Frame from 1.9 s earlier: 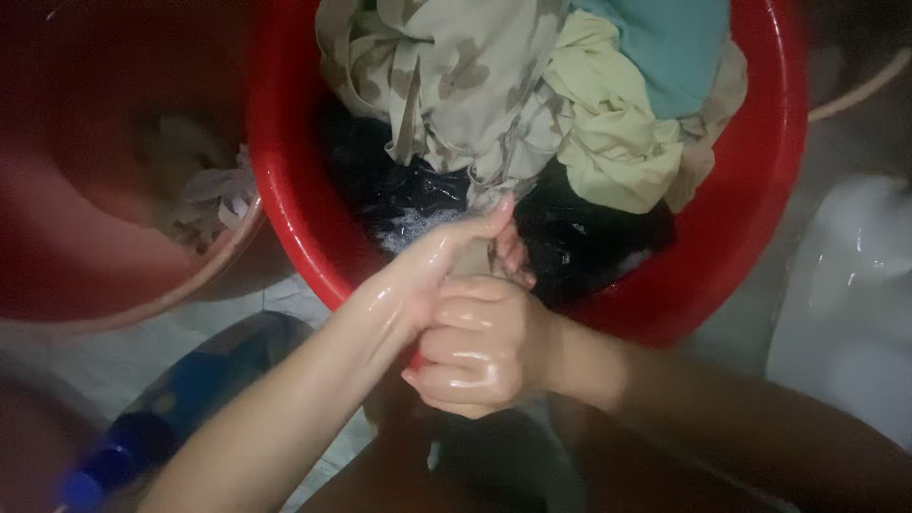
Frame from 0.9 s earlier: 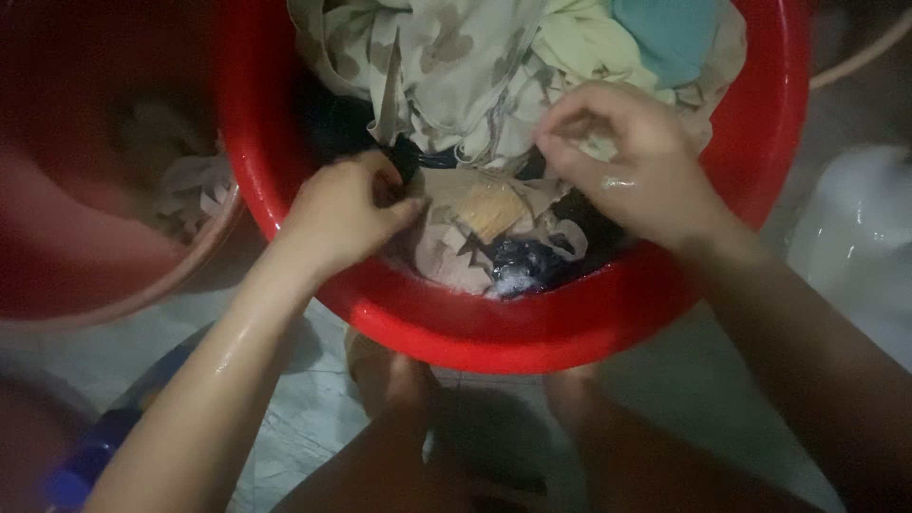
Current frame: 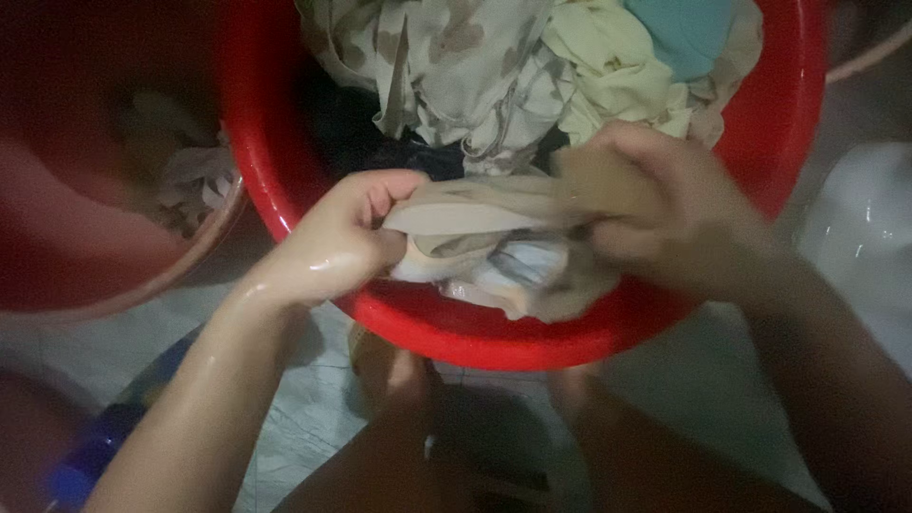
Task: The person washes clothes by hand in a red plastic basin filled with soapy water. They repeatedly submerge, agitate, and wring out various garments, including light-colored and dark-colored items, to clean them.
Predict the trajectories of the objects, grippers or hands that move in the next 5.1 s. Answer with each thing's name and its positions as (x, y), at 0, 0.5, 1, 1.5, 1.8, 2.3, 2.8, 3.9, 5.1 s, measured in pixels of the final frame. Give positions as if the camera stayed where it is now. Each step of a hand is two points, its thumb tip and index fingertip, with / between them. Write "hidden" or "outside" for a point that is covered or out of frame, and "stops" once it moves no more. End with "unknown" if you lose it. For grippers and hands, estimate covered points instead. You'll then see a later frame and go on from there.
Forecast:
small beige garment: (506, 235) (486, 236) (480, 234) (504, 229) (487, 252) (467, 268) (516, 173) (442, 257) (199, 190)
left hand: (412, 262)/(452, 228) (444, 277)/(463, 224) (443, 261)/(452, 233) (459, 177)/(530, 188) (409, 108)/(524, 122) (464, 158)/(501, 167) (477, 160)/(515, 132) (466, 160)/(516, 158) (271, 248)/(258, 221)
right hand: (577, 241)/(564, 200) (501, 291)/(488, 233) (501, 248)/(499, 224) (482, 250)/(487, 189) (462, 358)/(467, 303) (454, 319)/(433, 277) (487, 128)/(504, 111) (407, 266)/(430, 254) (279, 23)/outside

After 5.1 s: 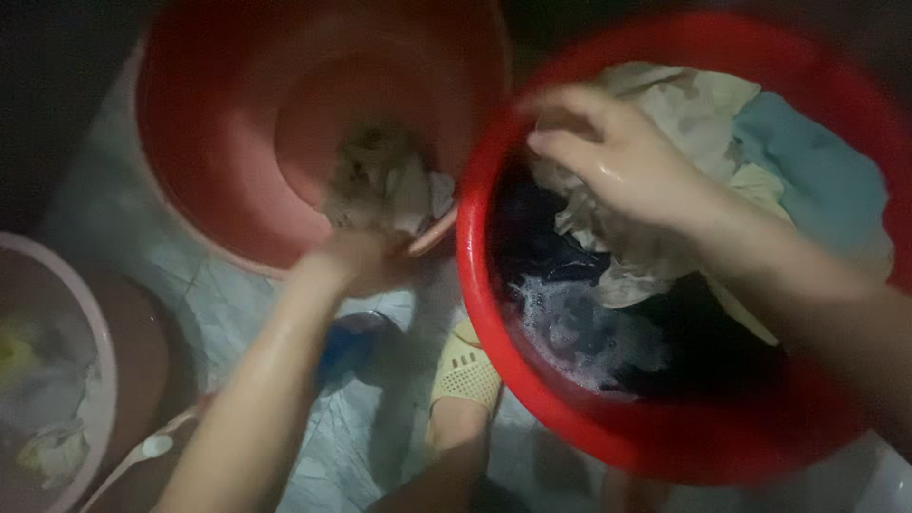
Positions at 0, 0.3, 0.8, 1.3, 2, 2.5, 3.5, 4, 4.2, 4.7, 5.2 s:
small beige garment: (373, 214) (337, 210) stops
cream garment with brown patches: (648, 192) (648, 192) (602, 168) (599, 173) (599, 173) (599, 173) (599, 173) (608, 176) (586, 200) (576, 215) (580, 298)
pale yellow garment: (748, 214) (748, 214) (748, 214) (748, 214) (748, 214) (748, 214) (748, 214) (748, 214) (748, 214) (711, 230) (740, 196)
black garment: (648, 335) (648, 335) (648, 335) (579, 309) (590, 296) (590, 307) (637, 313) (737, 318) stops
left hand: (419, 272)/(412, 249) (442, 255)/(434, 216) (488, 292)/(483, 239) (540, 377)/(589, 333) (530, 238)/(529, 238) (548, 289)/(548, 252) (537, 279)/(540, 258) (591, 242)/(637, 173) (582, 246)/(602, 230) (551, 270)/(600, 244) (591, 444)/(612, 411)
right hand: (533, 140)/(519, 102) (640, 160)/(620, 147) (612, 225)/(621, 155) (622, 396)/(622, 327) (658, 297)/(633, 265) (649, 339)/(650, 317) (638, 356)/(646, 347) (656, 232)/(693, 149) (629, 278)/(647, 224) (725, 284)/(728, 263) (687, 409)/(747, 270)

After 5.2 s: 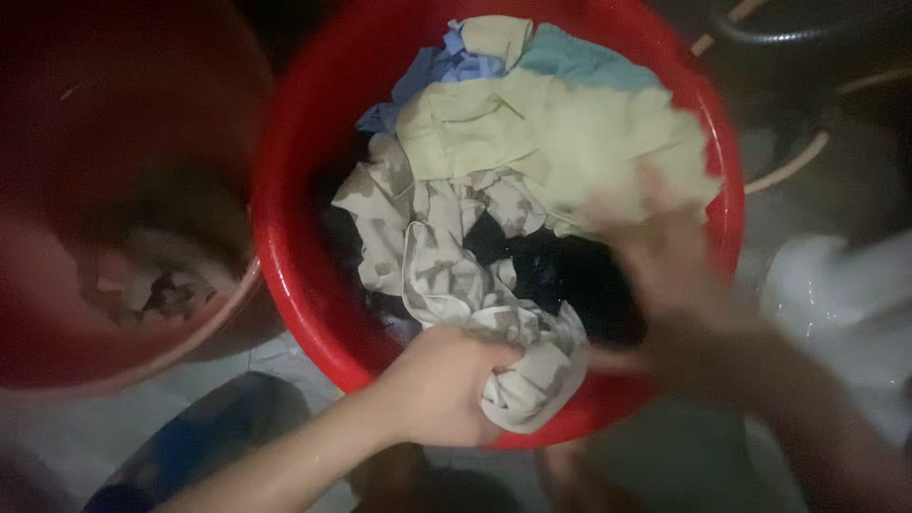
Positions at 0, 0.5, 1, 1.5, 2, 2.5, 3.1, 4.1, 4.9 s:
cream garment with brown patches: (456, 285) (428, 258) (431, 232) (444, 255) (426, 227) (442, 248) (422, 223) (423, 240) (443, 262)
pale yellow garment: (556, 143) (553, 203) stops
left hand: (506, 433)/(518, 389) (469, 384)/(466, 294) (460, 310)/(466, 258) (416, 314)/(436, 289) (463, 302)/(463, 242) (450, 317)/(447, 246) (453, 289)/(461, 243) (465, 329)/(461, 277) (457, 328)/(458, 301)
right hand: (583, 358)/(591, 210) (473, 379)/(483, 316) (475, 304)/(464, 267) (537, 340)/(487, 286) (491, 305)/(476, 259) (524, 315)/(500, 263) (474, 283)/(465, 273) (480, 328)/(465, 309) (512, 305)/(496, 318)

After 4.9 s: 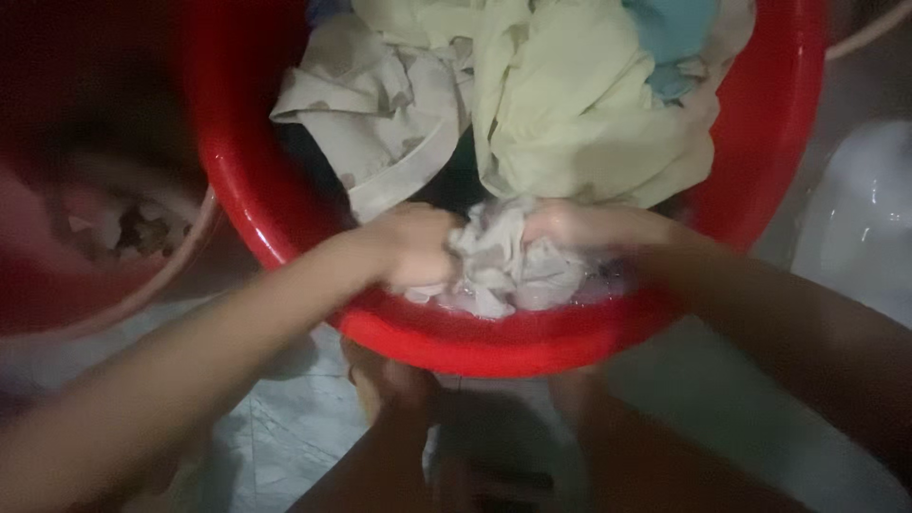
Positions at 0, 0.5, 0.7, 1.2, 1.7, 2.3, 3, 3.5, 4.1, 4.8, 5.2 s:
cream garment with brown patches: (442, 192) (420, 175) (425, 141) (431, 156) (441, 198) (405, 138) (468, 196) (416, 146) (424, 158) (410, 152) (405, 141)
left hand: (458, 269)/(460, 237) (450, 297)/(452, 220) (447, 227)/(446, 164) (450, 213)/(454, 174) (437, 313)/(442, 222) (444, 211)/(447, 164) (416, 250)/(435, 188) (473, 237)/(458, 160) (479, 219)/(470, 191) (462, 255)/(461, 192) (452, 189)/(454, 143)
right hand: (521, 240)/(504, 254) (518, 289)/(473, 232) (490, 232)/(474, 181) (491, 193)/(496, 202) (545, 262)/(547, 217) (470, 227)/(469, 196) (624, 170)/(643, 202) (506, 225)/(479, 169) (476, 213)/(514, 220) (476, 271)/(483, 209) (476, 199)/(494, 198)

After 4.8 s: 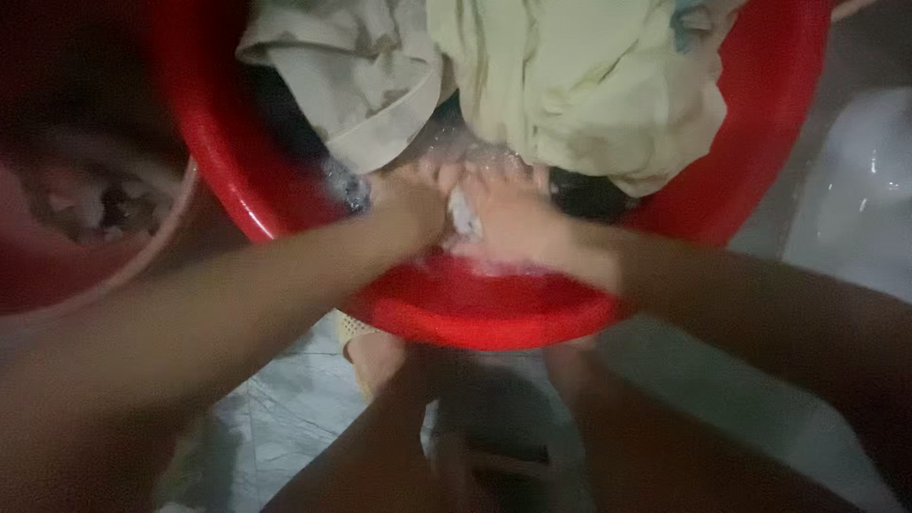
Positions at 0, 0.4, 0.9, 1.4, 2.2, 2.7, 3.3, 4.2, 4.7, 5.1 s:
cream garment with brown patches: (399, 128) (394, 118) (446, 168) (391, 117) (492, 159) (424, 73) (431, 56) (436, 57) (441, 64) (438, 65)
left hand: (455, 235)/(453, 170) (444, 167)/(445, 119) (458, 273)/(453, 177) (448, 188)/(434, 127) (402, 193)/(437, 115) (476, 158)/(471, 65) (448, 64)/(451, 58) (469, 70)/(446, 53) (470, 80)/(453, 40) (472, 82)/(452, 39)
right hand: (470, 251)/(476, 187) (469, 177)/(488, 176) (552, 261)/(516, 181) (467, 164)/(449, 134) (622, 139)/(628, 113) (464, 177)/(476, 100) (483, 61)/(491, 55) (481, 35)/(495, 41) (482, 42)/(495, 47) (482, 43)/(494, 46)

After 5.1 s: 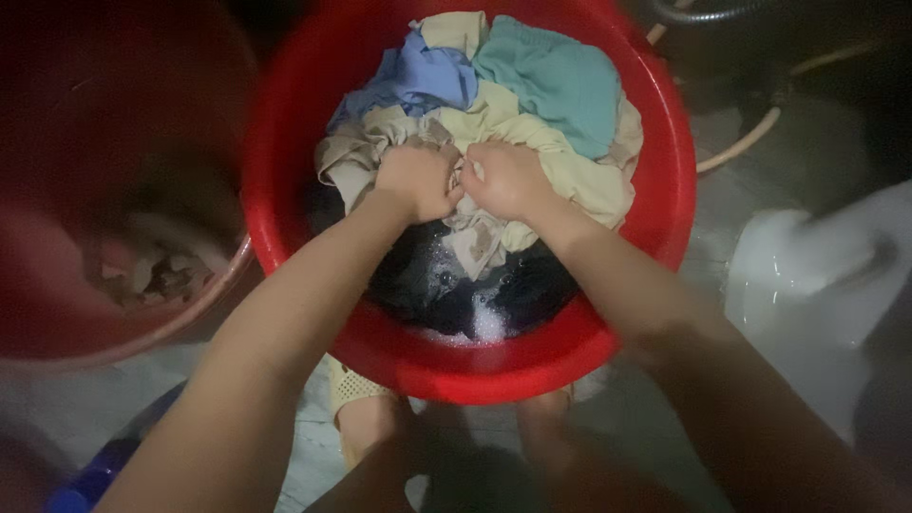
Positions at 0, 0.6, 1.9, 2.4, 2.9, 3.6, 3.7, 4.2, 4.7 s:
cream garment with brown patches: (435, 178) (454, 204) (487, 197) (487, 187) (493, 208) (465, 239) (464, 244) (465, 238) (403, 184)
left hand: (459, 191)/(446, 161) (441, 225)/(427, 187) (330, 188)/(341, 150) (435, 244)/(458, 215) (375, 197)/(362, 150) (471, 205)/(503, 220) (473, 203)/(500, 220) (476, 265)/(470, 210) (414, 244)/(412, 237)
right hand: (467, 166)/(475, 168) (499, 231)/(503, 204) (679, 114)/(674, 104) (563, 226)/(565, 168) (610, 216)/(609, 175) (486, 138)/(483, 177) (494, 172)/(482, 201) (521, 296)/(515, 235) (466, 242)/(476, 233)

